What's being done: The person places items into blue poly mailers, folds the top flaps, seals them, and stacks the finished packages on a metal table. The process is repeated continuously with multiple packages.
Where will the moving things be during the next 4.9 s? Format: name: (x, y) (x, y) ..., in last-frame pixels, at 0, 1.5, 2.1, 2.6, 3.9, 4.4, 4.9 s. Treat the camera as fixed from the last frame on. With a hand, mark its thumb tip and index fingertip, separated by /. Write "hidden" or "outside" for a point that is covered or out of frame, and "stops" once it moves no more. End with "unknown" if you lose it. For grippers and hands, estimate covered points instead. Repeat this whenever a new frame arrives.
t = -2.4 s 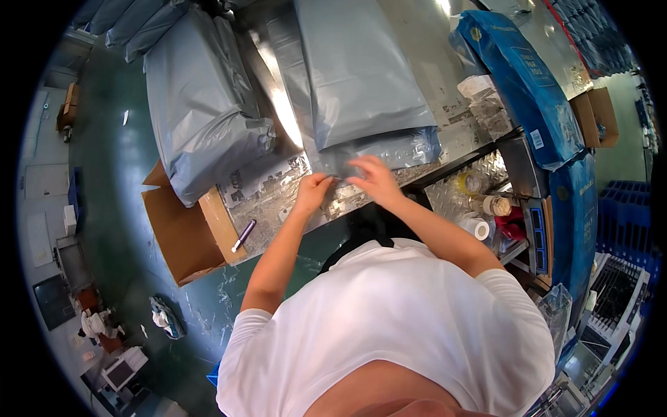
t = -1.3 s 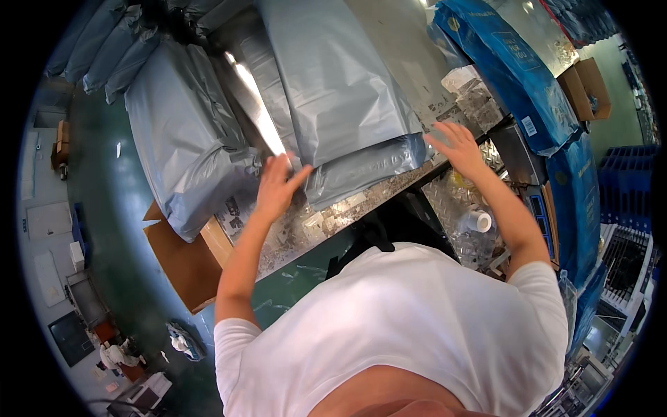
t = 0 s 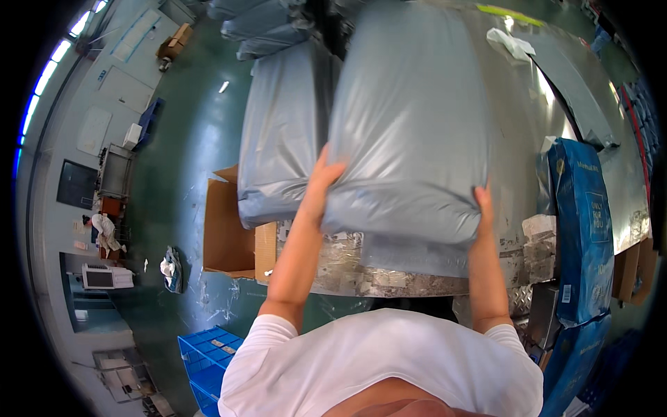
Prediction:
gray poly mailer: (409, 125) (230, 155) stops
gray poly mailer: (415, 256) (415, 256) (415, 256) (415, 256) (415, 256) (411, 150) (419, 188)
blue tissue pack: (580, 229) (553, 152) (475, 73) stops
blue tissue pack: (568, 365) (568, 365) (562, 357) (563, 350) (461, 40) (479, 32) (479, 32)
left hand: (338, 164)/(339, 141) (543, 153)/(523, 126) (413, 143)/(409, 118) (425, 194)/(421, 168) (421, 247)/(422, 222) (421, 243)/(422, 216) (406, 243)/(410, 233)
right hand: (474, 183)/(467, 162) (575, 173)/(588, 158) (601, 272)/(608, 264) (581, 313)/(583, 311) (481, 40)/(497, 29) (428, 199)/(426, 173) (459, 268)/(463, 254)

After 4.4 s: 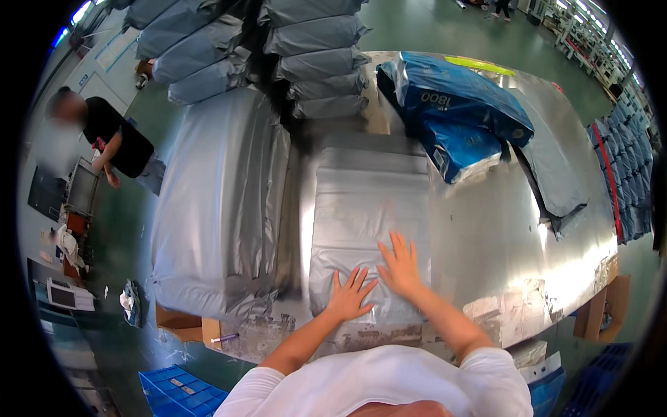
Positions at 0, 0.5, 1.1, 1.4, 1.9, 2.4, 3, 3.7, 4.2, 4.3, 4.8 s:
gray poly mailer: (370, 224) (371, 244) (372, 242) (372, 242) (372, 242) (372, 242) (372, 242) (372, 242) (372, 242) (372, 242) (364, 235)
blue tissue pack: hidden outside outside outside (382, 292) (348, 271) outside (320, 365) (339, 365) (336, 365) (330, 368)
left hand: (371, 305)/(375, 281) (356, 304)/(361, 296) (360, 318)/(365, 298) (357, 331)/(364, 313) (355, 331)/(361, 314) (317, 327)/(319, 324) (293, 344)/(301, 346) (295, 355)/(310, 342) (302, 336)/(306, 325) (308, 313)/(311, 307) (319, 267)/(320, 264)
right hand: (381, 268)/(382, 244) (406, 330)/(411, 318) (525, 360)/(526, 359) (473, 385)/(469, 383) (452, 269)/(458, 259) (398, 325)/(394, 323) (410, 355)/(406, 350) (389, 361)/(388, 344) (412, 340)/(410, 332) (410, 319)/(414, 310) (420, 271)/(423, 265)

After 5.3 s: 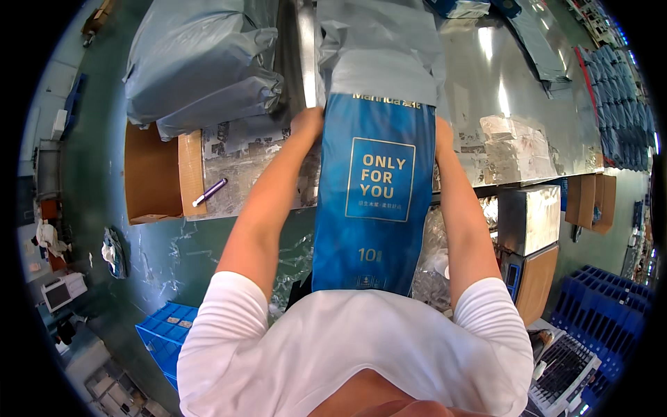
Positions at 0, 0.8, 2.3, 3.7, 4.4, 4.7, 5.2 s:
gray poly mailer: (379, 52) (375, 109) (379, 106) (385, 104) (383, 101) (384, 81) (377, 62)
blue tissue pack: (375, 188) (369, 238) hidden hidden hidden hidden hidden
left hand: (320, 121)/(320, 118) (320, 192)/(320, 189) (318, 227)/(311, 234) (321, 206)/(323, 211) (298, 183)/(321, 183) (305, 153)/(307, 150) (317, 114)/(315, 129)
right hand: (426, 124)/(428, 123) (414, 215)/(407, 213) (420, 255)/(427, 259) (327, 193)/(328, 188) (451, 190)/(439, 178) (445, 161)/(442, 158) (425, 134)/(423, 143)

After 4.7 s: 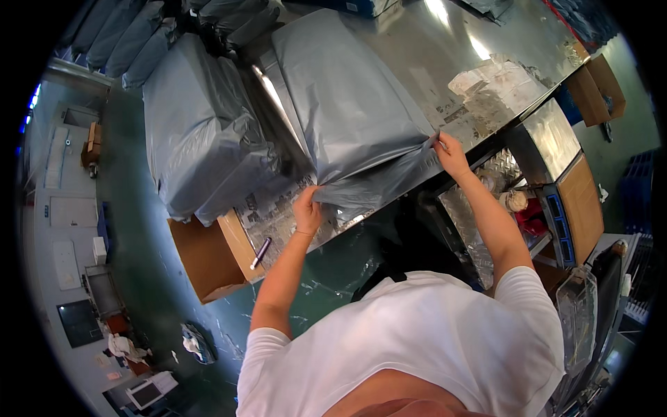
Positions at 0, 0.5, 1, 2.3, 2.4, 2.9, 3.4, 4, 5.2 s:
gray poly mailer: (349, 104) (341, 89) (342, 81) (160, 151) stops
gray poly mailer: hidden (381, 183) (381, 183) (348, 108) (342, 105) (321, 69) stops
blue tissue pack: outside outside outside outside outside outside outside outside (316, 85)
left hand: (318, 191)/(320, 188) (318, 156)/(322, 168) (311, 113)/(308, 111) (350, 129)/(341, 113) (341, 105)/(330, 90) unknown
right hand: (433, 140)/(430, 139) (411, 126)/(415, 134) (404, 87)/(391, 96) (400, 162)/(395, 140) (402, 147)/(398, 127) outside outside outside/(412, 1) (383, 141)/(383, 147)

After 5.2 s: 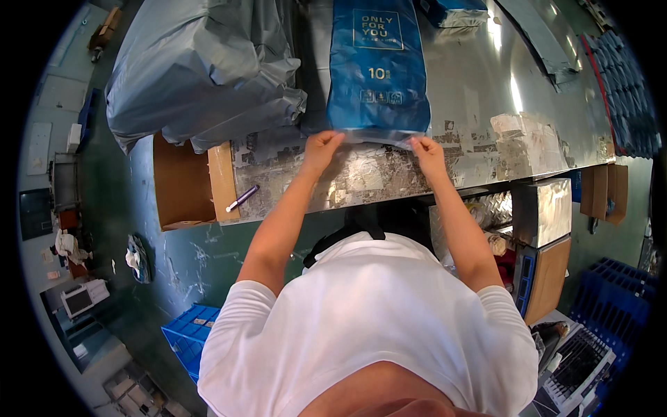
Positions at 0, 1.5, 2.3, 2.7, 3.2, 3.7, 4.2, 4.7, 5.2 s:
gray poly mailer: (316, 73) (316, 73) (367, 41) (368, 38) (381, 148) (384, 80) (385, 77) (391, 82) (385, 94)
blue tissue pack: (379, 57) (375, 168) (370, 162) (371, 176) hidden hidden hidden hidden hidden
left hand: (340, 136)/(342, 137) (315, 126)/(316, 118) (322, 73)/(323, 69) (326, 108)/(322, 110) (325, 255)/(324, 253) (328, 184)/(321, 191) (334, 187)/(329, 194) (331, 192)/(334, 197) (327, 194)/(332, 198)
right hand: (413, 140)/(409, 144) (430, 125)/(428, 116) (430, 79)/(429, 75) (419, 117)/(422, 116) (413, 258)/(409, 248) (439, 222)/(446, 231) (378, 141)/(384, 127) (346, 178)/(346, 176) (377, 180)/(374, 181)

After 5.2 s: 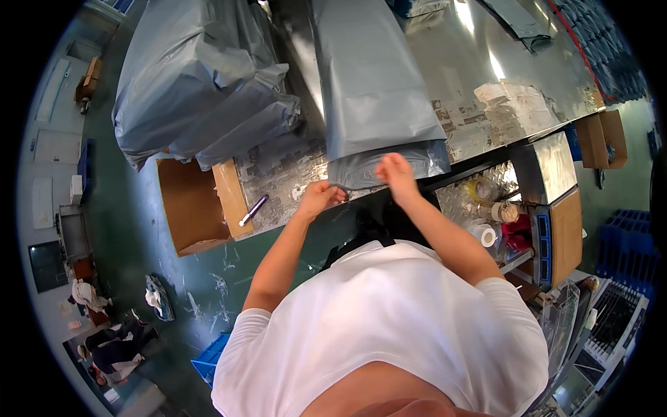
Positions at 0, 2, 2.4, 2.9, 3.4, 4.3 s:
gray poly mailer: (375, 83) (364, 82) (364, 84) (372, 75) outside (161, 49)
left hand: (337, 188)/(343, 191) (307, 152)/(309, 167) (321, 150)/(321, 154) (332, 106)/(335, 104) (251, 151)/(193, 42) (162, 126)/(168, 121)
right hand: (382, 164)/(380, 166) (436, 136)/(434, 146) (423, 140)/(426, 134) (426, 109)/(406, 114) (467, 62)/(425, 41) (279, 51)/(286, 60)

